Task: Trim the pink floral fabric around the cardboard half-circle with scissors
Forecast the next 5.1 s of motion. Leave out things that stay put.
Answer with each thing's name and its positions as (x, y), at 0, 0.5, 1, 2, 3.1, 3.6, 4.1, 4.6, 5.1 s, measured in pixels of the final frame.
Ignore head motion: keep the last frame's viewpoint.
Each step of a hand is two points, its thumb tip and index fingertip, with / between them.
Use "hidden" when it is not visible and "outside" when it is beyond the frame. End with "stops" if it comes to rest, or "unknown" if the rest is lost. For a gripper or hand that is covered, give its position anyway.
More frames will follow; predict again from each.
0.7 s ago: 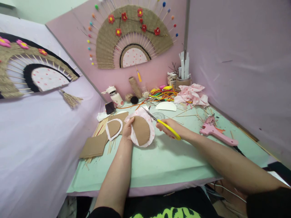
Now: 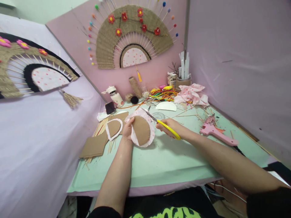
yellow and red handled scissors: (162, 124) (162, 124) (162, 123) (162, 123) (162, 122) (163, 122) (163, 117) (161, 119) (160, 122)
cardboard half-circle on pink floral fabric: (141, 129) (142, 129) (142, 129) (142, 129) (143, 130) (143, 131) (147, 128) (143, 123) (142, 123)
left hand: (135, 119)/(138, 117) (135, 119)/(139, 116) (135, 119)/(138, 117) (135, 119)/(139, 117) (136, 120)/(142, 119) (137, 120)/(141, 119) (141, 124)/(144, 119) (137, 118)/(138, 115) (136, 117)/(137, 115)
right hand: (154, 126)/(162, 131) (154, 126)/(162, 131) (155, 125)/(162, 130) (155, 126)/(162, 130) (155, 125)/(163, 129) (153, 123)/(163, 129) (156, 118)/(163, 125) (156, 120)/(162, 126) (158, 119)/(159, 127)

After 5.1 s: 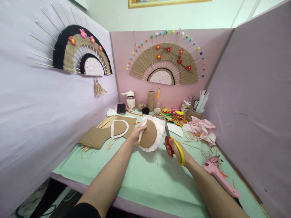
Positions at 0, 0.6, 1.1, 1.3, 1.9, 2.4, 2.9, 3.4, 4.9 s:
left hand: (147, 126)/(149, 125) (145, 123)/(145, 128) (144, 122)/(142, 130) stops
right hand: (170, 137)/(166, 145) (165, 139)/(165, 147) (163, 140)/(166, 149) (164, 140)/(165, 149) (165, 141)/(164, 149) (164, 141)/(166, 149) (161, 144)/(168, 150) (164, 143)/(165, 150) (161, 143)/(166, 150)

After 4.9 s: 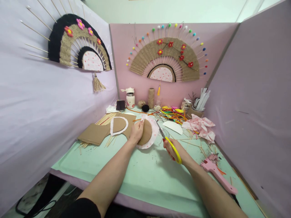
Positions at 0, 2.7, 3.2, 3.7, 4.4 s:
cardboard half-circle on pink floral fabric: (146, 132) (148, 133) (148, 133) (156, 134) (151, 131)
right hand: (161, 140)/(165, 147) (160, 138)/(164, 146) (161, 138)/(164, 145) (168, 142)/(167, 147) (168, 135)/(165, 144)

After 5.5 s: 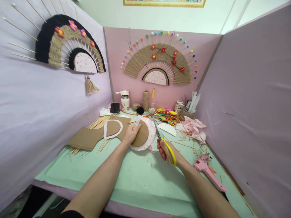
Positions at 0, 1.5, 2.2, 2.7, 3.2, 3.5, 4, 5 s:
left hand: (140, 124)/(140, 129) (138, 123)/(135, 131) (136, 122)/(137, 130) (138, 123)/(136, 131) stops

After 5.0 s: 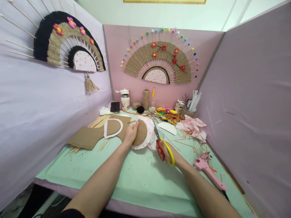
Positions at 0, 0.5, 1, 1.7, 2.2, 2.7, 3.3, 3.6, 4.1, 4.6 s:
left hand: (138, 122)/(135, 131) (138, 122)/(135, 130) (139, 122)/(138, 130) (142, 124)/(144, 127) stops

